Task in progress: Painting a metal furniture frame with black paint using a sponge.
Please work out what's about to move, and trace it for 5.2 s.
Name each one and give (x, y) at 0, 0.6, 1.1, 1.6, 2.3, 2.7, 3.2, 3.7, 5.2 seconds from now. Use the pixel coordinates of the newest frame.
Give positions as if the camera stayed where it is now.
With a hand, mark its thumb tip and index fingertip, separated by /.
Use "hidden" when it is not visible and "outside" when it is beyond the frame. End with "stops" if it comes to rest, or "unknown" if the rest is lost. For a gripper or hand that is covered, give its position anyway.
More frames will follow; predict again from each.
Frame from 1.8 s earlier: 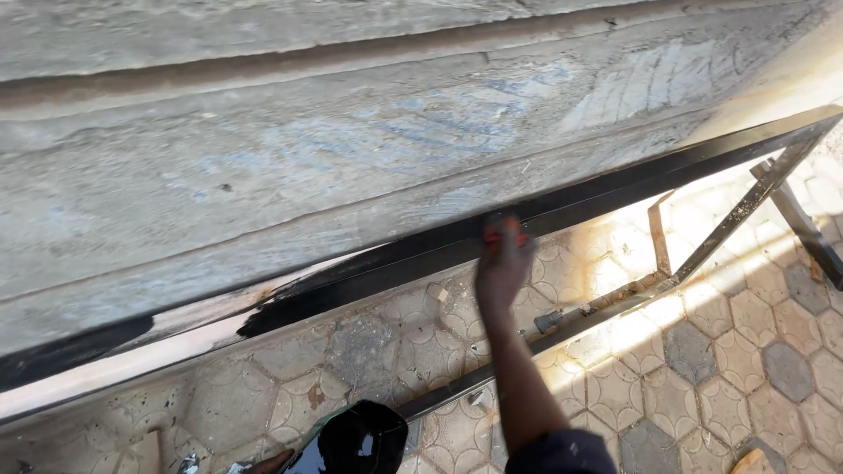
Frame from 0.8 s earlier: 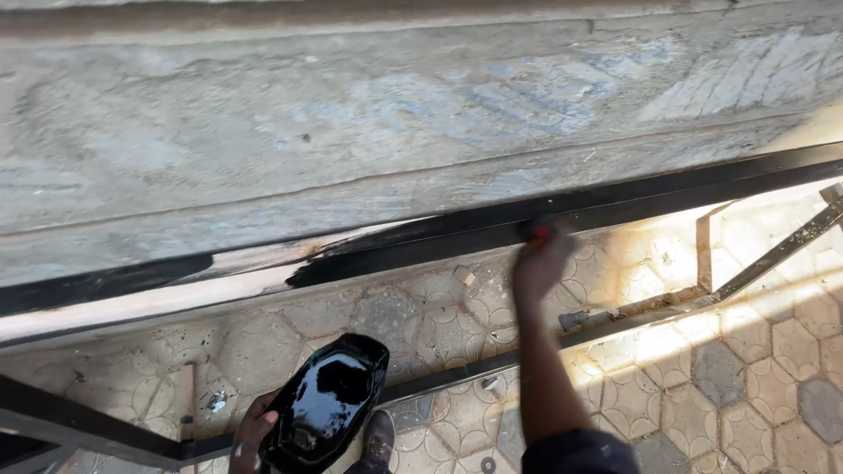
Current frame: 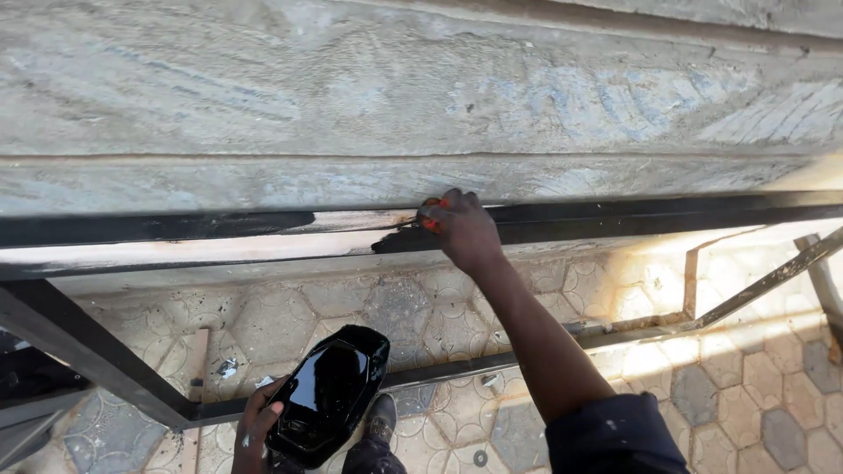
orange sponge with black paint: (431, 215) (406, 213) (496, 201) (253, 248) (571, 239) (394, 326) (285, 420) outside outside
green cut plastic paint container: (328, 396) (345, 395) (324, 404) (262, 432) (349, 391) (326, 388) (268, 469) outside outside
left hand: (280, 398)/(286, 377) (292, 405)/(298, 381) (272, 419)/(276, 391) (219, 435)/(223, 406) (296, 397)/(303, 376) (271, 400)/(273, 377) (211, 457)/(226, 421) outside outside
right hand: (447, 223)/(429, 211) (414, 220)/(412, 209) (498, 204)/(502, 204) (270, 278)/(249, 256) (578, 240)/(584, 243) (396, 310)/(405, 318) (284, 441)/(286, 407) outside outside

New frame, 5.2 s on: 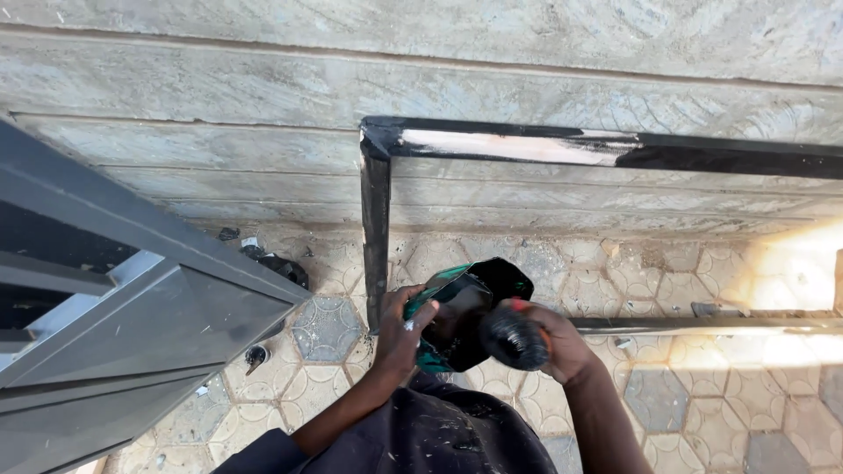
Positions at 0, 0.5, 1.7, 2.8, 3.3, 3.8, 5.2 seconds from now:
orange sponge with black paint: (515, 337) (564, 227) (593, 150) (561, 149) (626, 116) (653, 122) (653, 121)
green cut plastic paint container: (466, 313) (467, 246) (421, 231) (448, 266) (467, 242) (473, 251) (502, 232)
left hand: (432, 295)/(425, 283) (430, 236)/(426, 224) (387, 201)/(392, 204) (407, 248)/(409, 238) (434, 221)/(434, 223) (436, 232)/(439, 230) (469, 210)/(470, 211)
right hand: (512, 318)/(497, 313) (578, 226)/(562, 220) (585, 159)/(585, 154) (558, 155)/(549, 152) (616, 112)/(616, 125) (658, 127)/(654, 125) (651, 132)/(641, 131)

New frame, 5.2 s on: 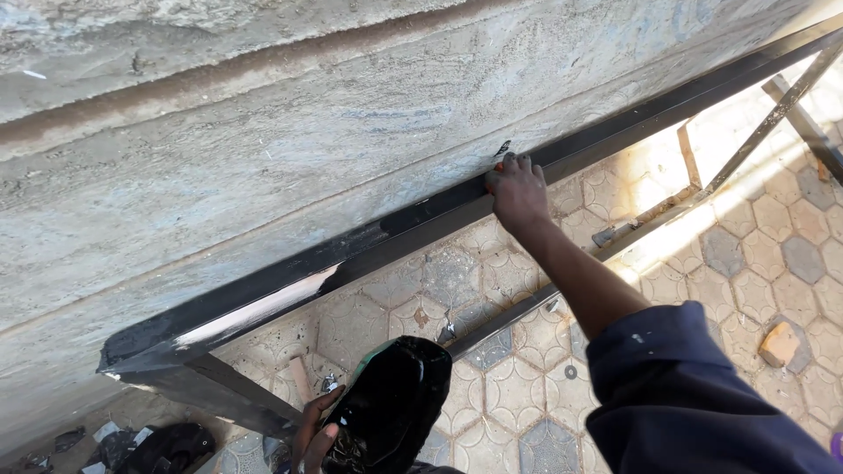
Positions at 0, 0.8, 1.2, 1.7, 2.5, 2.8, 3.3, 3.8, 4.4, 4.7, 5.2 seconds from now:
orange sponge with black paint: (498, 171) (469, 185) (278, 271) (424, 200) outside outside outside outside outside (328, 407) (278, 318)
green cut plastic paint container: (389, 406) (377, 432) (329, 463) outside outside outside outside outside outside outside outside
left hand: (333, 418)/(340, 385) (319, 443)/(328, 412) (273, 471)/(290, 435) outside/(234, 468) outside outside outside outside outside outside outside
right hand: (501, 188)/(490, 184) (468, 191)/(474, 186) (294, 278)/(294, 266) (427, 204)/(435, 198) (123, 471)/outside outside outside outside outside (344, 406)/(335, 398) (268, 326)/(275, 317)

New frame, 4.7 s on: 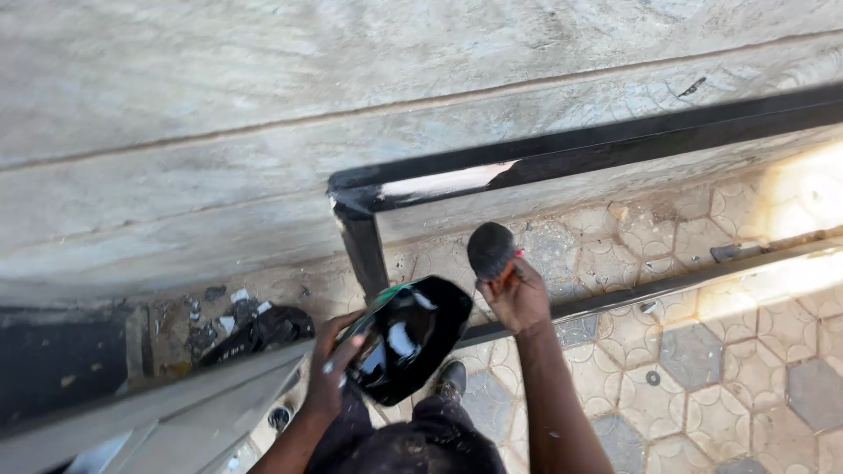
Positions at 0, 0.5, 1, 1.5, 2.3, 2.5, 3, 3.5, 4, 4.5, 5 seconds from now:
orange sponge with black paint: (493, 254) (454, 183) (572, 153) (510, 169) (386, 199) (485, 172) (378, 200) (412, 199) (487, 165) (455, 236) (480, 408)
green cut plastic paint container: (404, 338) (338, 308) (354, 321) (349, 330) (345, 350) (347, 344) (351, 350) (349, 355) (365, 334) (412, 343) (440, 423)
left hand: (359, 334)/(362, 312) (291, 301)/(301, 286) (304, 316)/(317, 299) (304, 324)/(317, 310) (303, 339)/(315, 326) (303, 334)/(315, 318) (314, 339)/(322, 323) (310, 344)/(318, 326) (326, 325)/(332, 309) (374, 343)/(374, 325) (395, 426)/(394, 398)
right hand: (510, 254)/(497, 251) (443, 188)/(453, 180) (577, 153)/(572, 158) (511, 171)/(509, 176) (397, 198)/(401, 198) (479, 179)/(475, 167) (368, 207)/(376, 193) (405, 195)/(406, 192) (485, 173)/(486, 162) (474, 215)/(465, 220) (469, 395)/(482, 403)

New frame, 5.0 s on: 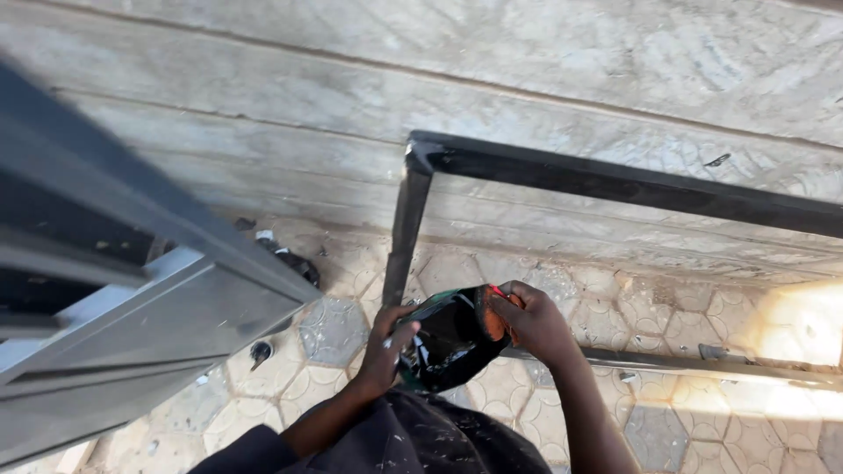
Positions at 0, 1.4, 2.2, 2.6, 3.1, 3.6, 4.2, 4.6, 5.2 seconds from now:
orange sponge with black paint: (495, 315) outside outside outside (420, 394) (416, 289) (429, 268) (412, 217) (422, 172)
green cut plastic paint container: (448, 338) outside outside outside (348, 380) (352, 315) (329, 302) (358, 300) (368, 300)
left hand: (413, 326)/(415, 310) outside outside outside/(299, 439) (307, 391)/(305, 369) (325, 330)/(321, 319) (298, 310)/(291, 292) (332, 319)/(324, 310) (341, 320)/(335, 311)
right hand: (491, 301)/(497, 313) outside outside outside (428, 382)/(412, 376) (427, 288)/(418, 287) (440, 267)/(425, 265) (418, 214)/(416, 211) (414, 190)/(407, 180)

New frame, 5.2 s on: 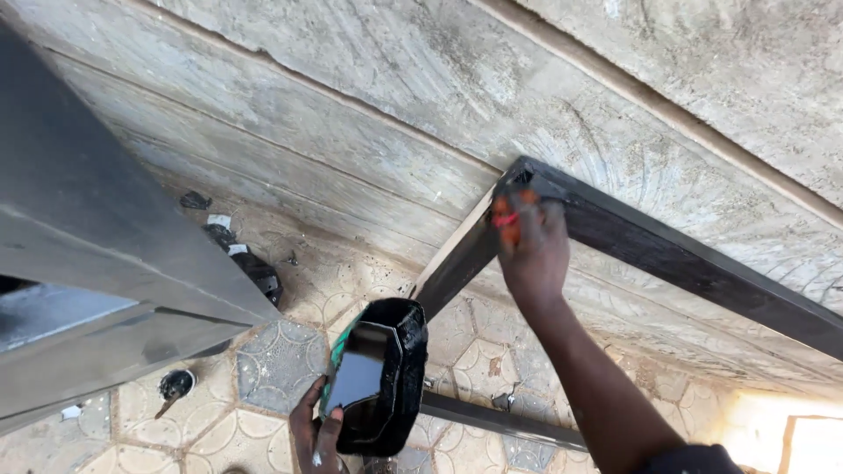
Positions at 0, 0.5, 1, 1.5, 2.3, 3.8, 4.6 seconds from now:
orange sponge with black paint: (512, 213) (466, 175) hidden hidden (410, 304) (449, 229) (325, 395)
green cut plastic paint container: (377, 375) (352, 392) (337, 427) (351, 425) (354, 398) (320, 414) (306, 418)
left hand: (336, 407)/(320, 379) (317, 432)/(300, 404) (305, 463)/(289, 435) (324, 459)/(306, 429) (338, 423)/(321, 404) (306, 440)/(293, 425) (293, 447)/(279, 433)
right hand: (492, 234)/(487, 219) (463, 179)/(463, 173) (471, 197)/(482, 186) (459, 215)/(471, 218) (416, 302)/(419, 299) (445, 236)/(458, 237) (322, 395)/(322, 382)

